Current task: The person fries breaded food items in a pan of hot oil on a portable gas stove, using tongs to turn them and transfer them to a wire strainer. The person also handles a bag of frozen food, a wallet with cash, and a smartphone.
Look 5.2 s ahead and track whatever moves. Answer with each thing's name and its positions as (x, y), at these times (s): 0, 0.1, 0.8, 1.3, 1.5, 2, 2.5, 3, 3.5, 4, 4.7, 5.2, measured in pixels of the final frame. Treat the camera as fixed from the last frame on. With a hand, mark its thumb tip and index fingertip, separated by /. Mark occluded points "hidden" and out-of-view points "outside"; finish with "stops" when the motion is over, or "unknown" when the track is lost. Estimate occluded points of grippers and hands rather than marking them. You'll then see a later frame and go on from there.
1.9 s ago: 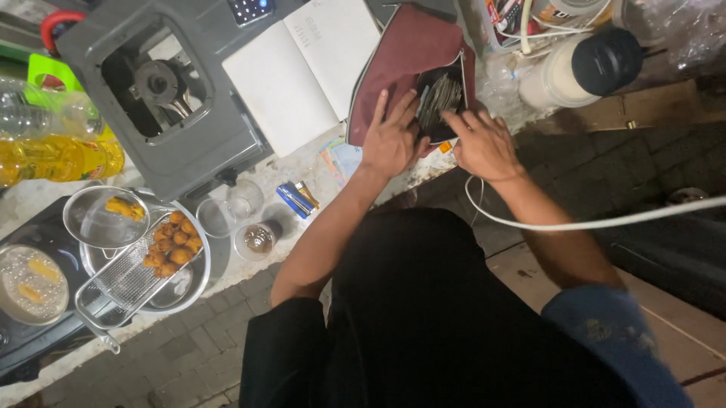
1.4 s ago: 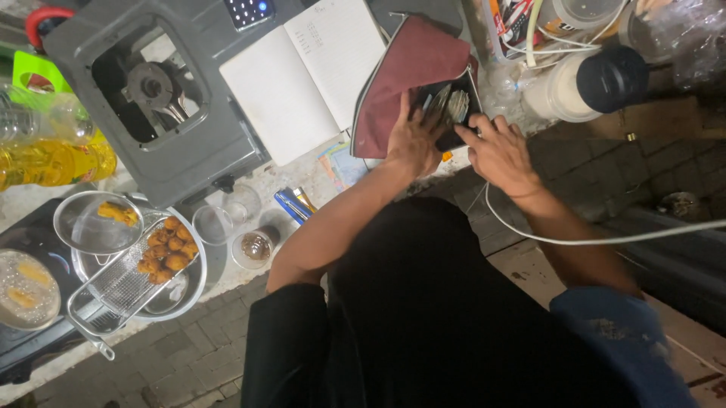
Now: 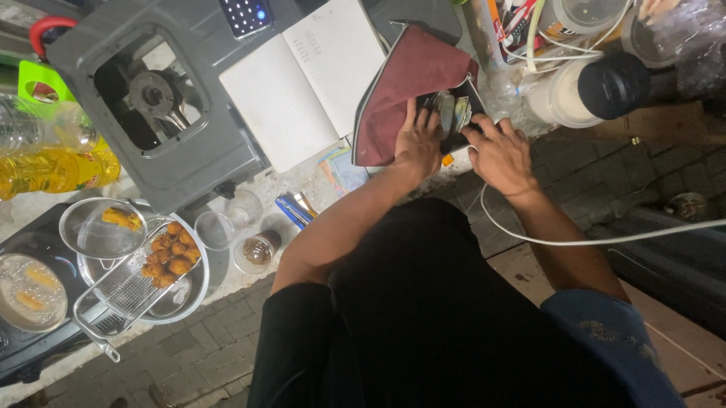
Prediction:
left hand: (441, 148)/(442, 128) (440, 147)/(437, 125) (445, 151)/(441, 129) (443, 148)/(439, 127) (441, 146)/(440, 126) (439, 148)/(440, 128) (435, 147)/(439, 127) (436, 146)/(435, 130) (448, 103)/(446, 105) (447, 105)/(444, 105) (430, 113)/(426, 117) (424, 117)/(421, 120)
right hand: (471, 152)/(464, 132) (470, 152)/(465, 133) (465, 143)/(453, 120) (464, 143)/(447, 117) (463, 141)/(447, 119) (465, 139)/(447, 121) (465, 139)/(446, 119) (469, 141)/(453, 121) (464, 142)/(457, 121) (467, 142)/(457, 125) (456, 112)/(451, 96) (444, 122)/(449, 115)

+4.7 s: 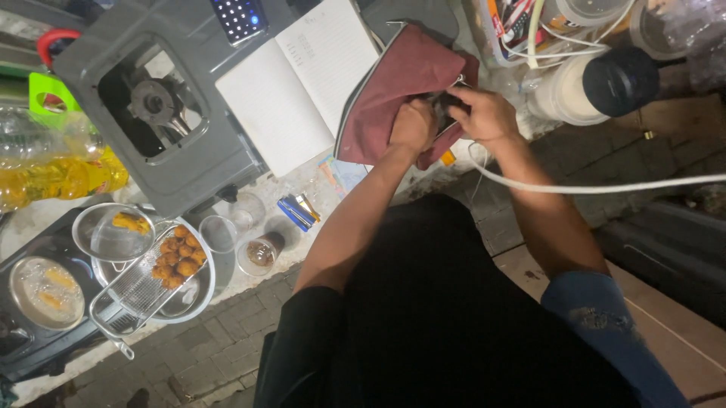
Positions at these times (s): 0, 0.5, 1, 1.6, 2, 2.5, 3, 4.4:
maroon zippered pouch: (404, 90) (400, 89) (400, 87) (405, 87) (407, 88) (393, 86) (381, 80) (362, 76)
left hand: (427, 110)/(424, 113) (422, 114)/(419, 117) (420, 117)/(407, 107) (438, 108)/(428, 109) (439, 104)/(430, 109) (436, 111)/(439, 106) (424, 99)/(428, 103) (410, 114)/(414, 94)
right hand: (452, 109)/(448, 92) (440, 119)/(445, 112) (441, 115)/(444, 103) (453, 113)/(451, 92) (449, 119)/(449, 89) (444, 113)/(434, 96) (433, 94)/(435, 94) (446, 74)/(450, 74)

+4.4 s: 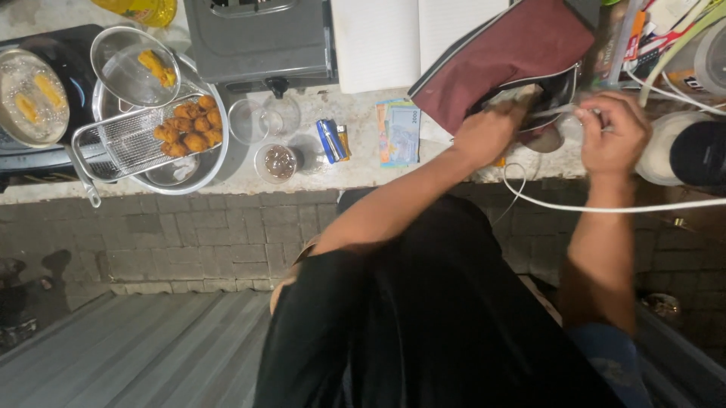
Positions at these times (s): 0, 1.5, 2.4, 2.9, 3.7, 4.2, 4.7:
maroon zippered pouch: (508, 66) (530, 66) (530, 66) (530, 66) (530, 66) (530, 66) (519, 58)
blue and green banknotes: (404, 135) (402, 126) (420, 136) (376, 172) (469, 158) (520, 133) (557, 74)
pink-orange banknote: (556, 111) (565, 132) (467, 170) (414, 133) (429, 106) stops
left hand: (510, 125)/(523, 108) (375, 125)/(378, 115) (406, 129)/(410, 121) (363, 166)/(357, 150) (462, 149)/(480, 121) (524, 128)/(514, 113) (534, 86)/(547, 63)
right hand: (579, 105)/(583, 108) (608, 130)/(602, 121) (466, 155)/(461, 150) (436, 133)/(438, 127) (497, 160)/(490, 144) (514, 143)/(520, 131) (568, 177)/(560, 178)

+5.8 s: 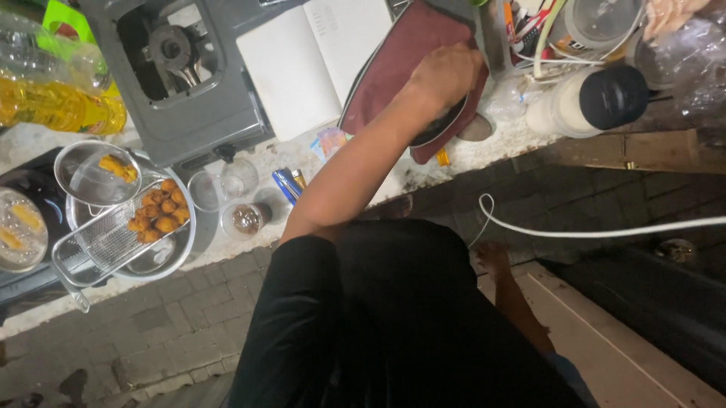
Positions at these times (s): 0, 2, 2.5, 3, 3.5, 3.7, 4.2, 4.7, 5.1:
maroon zippered pouch: (414, 74) (420, 81) (416, 73) (411, 78) (407, 82) (405, 79) (411, 73) (459, 95) (438, 92)
left hand: (467, 66)/(470, 69) (453, 91)/(445, 95) (481, 62)/(469, 70) (464, 49)/(461, 53) (458, 71)/(454, 72) (472, 73)/(468, 70) (391, 151)/(387, 150) (418, 171)/(407, 133) (380, 113)/(384, 104)
right hand: (476, 262)/(472, 248) (477, 255)/(479, 250) (507, 130)/(504, 125) (468, 44)/(479, 31) (472, 40)/(478, 42) (472, 52)/(468, 57) (476, 22)/(478, 23) (496, 65)/(516, 39) (479, 86)/(486, 66)

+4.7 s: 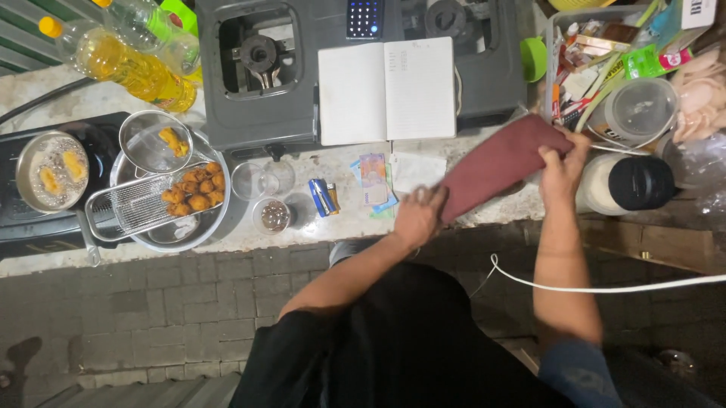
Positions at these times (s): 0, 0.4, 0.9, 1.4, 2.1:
maroon zippered pouch: (503, 164) (483, 157) (457, 171) (476, 182) hidden
left hand: (447, 223)/(444, 186) (424, 162)/(429, 155) (339, 248)/(339, 251) (301, 336)/(301, 336) (206, 311)/(215, 308)
right hand: (541, 147)/(562, 130) (519, 160)/(530, 146) (492, 168)/(504, 156) (379, 262)/(377, 266) (195, 269)/(195, 270)

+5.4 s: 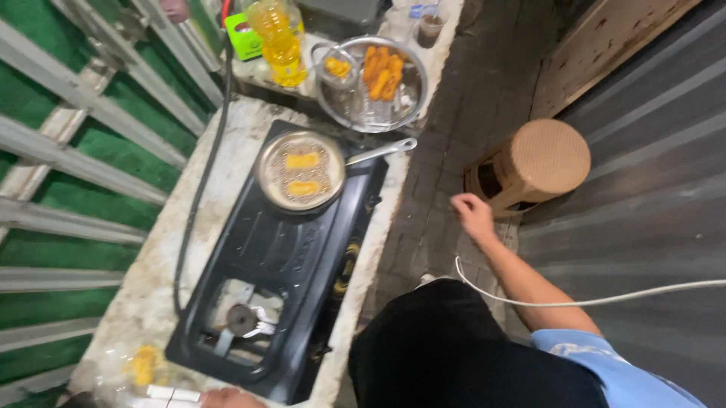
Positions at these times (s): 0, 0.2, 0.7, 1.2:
metal tongs: hidden (251, 285) (385, 187) (398, 145)
right hand: (450, 203)/(451, 201) (403, 206)/(396, 204) (380, 212)/(373, 209) (387, 163)/(382, 161)

